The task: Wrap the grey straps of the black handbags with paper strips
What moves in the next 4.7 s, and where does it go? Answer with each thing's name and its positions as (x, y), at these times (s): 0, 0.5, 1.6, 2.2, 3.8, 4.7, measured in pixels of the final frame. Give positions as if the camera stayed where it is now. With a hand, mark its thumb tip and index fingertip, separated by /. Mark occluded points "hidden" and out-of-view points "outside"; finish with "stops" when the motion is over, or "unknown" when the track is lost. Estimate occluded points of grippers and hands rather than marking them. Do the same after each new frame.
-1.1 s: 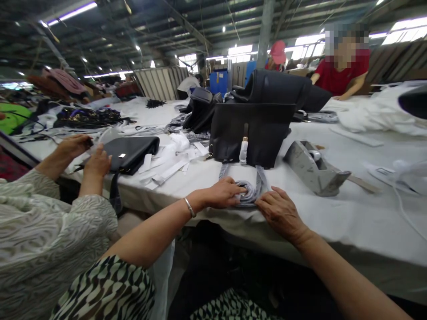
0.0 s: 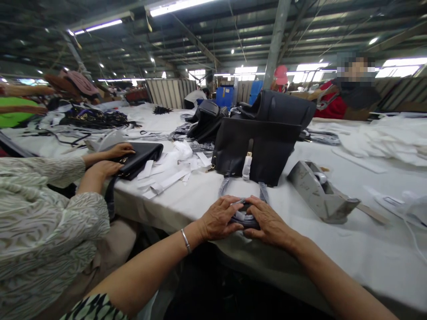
white paper strip: hidden hidden hidden hidden (190, 166) (199, 184)
left hand: (243, 229)/(244, 207) (238, 222)/(237, 218) (238, 224)/(236, 220) (243, 230)/(245, 220) (241, 224)/(248, 219) (245, 231)/(245, 222)
right hand: (248, 231)/(248, 218) (248, 228)/(247, 217) (246, 219)/(243, 218) (248, 231)/(242, 216) (189, 165)/(188, 168) (199, 188)/(194, 184)

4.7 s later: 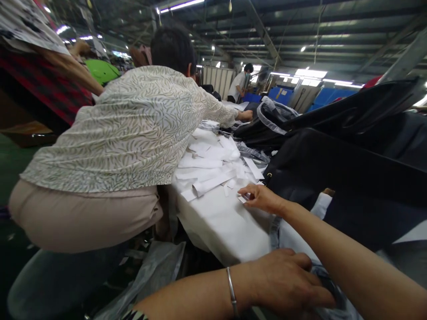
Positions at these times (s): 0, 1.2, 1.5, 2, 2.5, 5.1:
coiled grey strap: (327, 289) (333, 298) (333, 298) (333, 298) (333, 298) (330, 301)
white paper strip: (244, 199) (264, 209) (295, 220) (359, 250) outside hidden
white paper strip: (242, 200) (258, 208) (280, 216) (249, 185) (258, 186) (258, 186)
left hand: outside/(323, 307) (265, 217)/(264, 219) (295, 234)/(291, 235) (247, 192)/(243, 197) (397, 311)/(381, 244) (302, 283)/(321, 282)
right hand: (244, 205)/(238, 197) (271, 213)/(257, 213) (304, 215)/(279, 211) (426, 265)/(407, 247) outside (329, 282)/(313, 261)

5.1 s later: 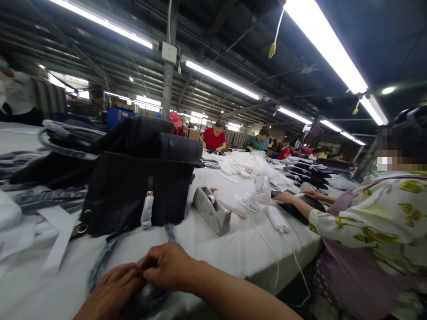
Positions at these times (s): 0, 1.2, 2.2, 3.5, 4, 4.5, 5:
coiled grey strap: (150, 289) (146, 280) (145, 286) (145, 281) (140, 287) (143, 284) (148, 279)
grey wrapped handbag handles: (130, 258) (138, 265) (134, 273) (137, 274) (134, 275) (136, 273) (140, 273)
white paper strip: hidden outside outside (142, 306) (143, 300) (143, 290) (143, 269)
left hand: (131, 303)/(146, 280) (133, 313)/(150, 281) (133, 315)/(152, 264) (145, 303)/(150, 288) (138, 303)/(148, 279) (139, 298)/(143, 288) (140, 296)/(150, 251)
right hand: (144, 276)/(136, 269) (154, 282)/(147, 282) (151, 269)/(147, 276) (145, 317)/outside (147, 289)/(146, 295) (145, 284)/(147, 291) (144, 285)/(147, 268)

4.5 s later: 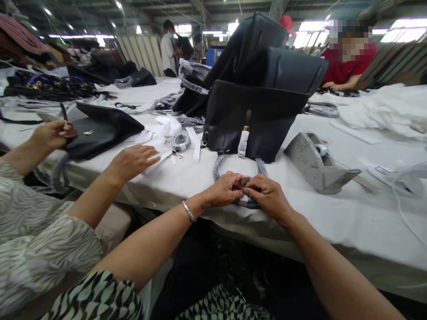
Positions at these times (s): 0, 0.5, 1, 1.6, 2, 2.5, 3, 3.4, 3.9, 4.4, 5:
white paper strip: (244, 192) (243, 180) (245, 185) (244, 186) (243, 191) (242, 197) (241, 201) (241, 206) (239, 202) (244, 207) (246, 205)
left hand: (241, 194)/(244, 191) (241, 194)/(248, 171) (241, 192)/(243, 186) (243, 194)/(243, 195) (243, 193)/(241, 193) (244, 192)/(240, 189) (239, 195)/(241, 196) (238, 204)/(240, 197) (242, 206)/(241, 200) (243, 204)/(242, 193) (241, 199)/(246, 188)
right hand: (245, 189)/(246, 194) (244, 190)/(246, 181) (246, 188)/(249, 187) (248, 184)/(248, 184) (244, 186)/(247, 187) (242, 191)/(248, 194) (247, 202)/(242, 203) (246, 214)/(240, 206) (247, 207)/(243, 203) (249, 201)/(247, 192) (252, 198)/(249, 187)

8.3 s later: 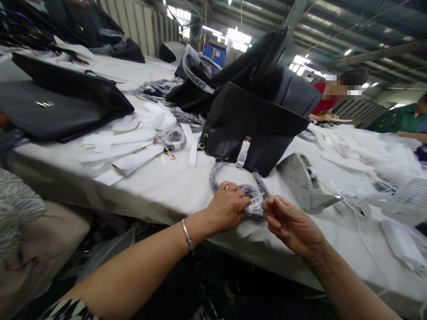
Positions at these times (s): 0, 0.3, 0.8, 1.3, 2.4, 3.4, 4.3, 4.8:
coiled grey strap: (250, 197) (248, 198) (247, 196) (250, 197) (250, 199) (249, 199) (260, 185) (259, 177)
grey wrapped handbag handles: (240, 191) (239, 191) (240, 191) (242, 191) (243, 194) (244, 193) (254, 181) (261, 174)
white paper strip: (250, 208) (249, 209) (250, 207) (249, 208) (248, 208) (248, 210) (246, 191) (249, 177)
piece of clear tape: (262, 204) (256, 187) (251, 202) (246, 213) (250, 217) (248, 221) (248, 195) hidden
left hand: (245, 214)/(245, 208) (244, 211)/(244, 211) (245, 209)/(249, 205) (241, 211)/(248, 201) (243, 212)/(249, 197) (245, 213)/(247, 206) (257, 196)/(250, 192) (262, 182)/(253, 180)
right hand: (275, 198)/(268, 203) (266, 188)/(260, 187) (257, 200)/(252, 203) (256, 213)/(249, 216) (255, 225)/(249, 228) (252, 224)/(248, 228) (248, 200)/(249, 203) (268, 197)/(263, 200)

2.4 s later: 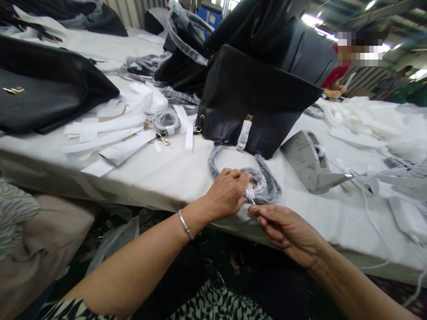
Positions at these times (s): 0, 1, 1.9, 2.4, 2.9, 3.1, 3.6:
coiled grey strap: (253, 183) (252, 183) (263, 167) (262, 159) (268, 159) (267, 160) (266, 163)
grey wrapped handbag handles: (245, 178) (246, 177) (257, 163) (265, 154) (269, 155) (268, 155) (266, 158)
white paper strip: (250, 192) (251, 194) (248, 174) (251, 159) (254, 164) (254, 164) (252, 168)
piece of clear tape: (252, 202) (251, 205) (250, 179) hidden hidden hidden hidden
left hand: (245, 196)/(251, 180) (247, 197)/(250, 190) (260, 180)/(253, 176) (266, 163)/(256, 162) (266, 166)/(257, 164) (265, 167)/(257, 167) (267, 170)/(259, 172)
right hand: (258, 209)/(251, 213) (255, 208)/(251, 212) (250, 184)/(251, 187) (272, 179)/(266, 183) (260, 173)/(256, 175) (258, 173)/(257, 177) (258, 174)/(256, 182)

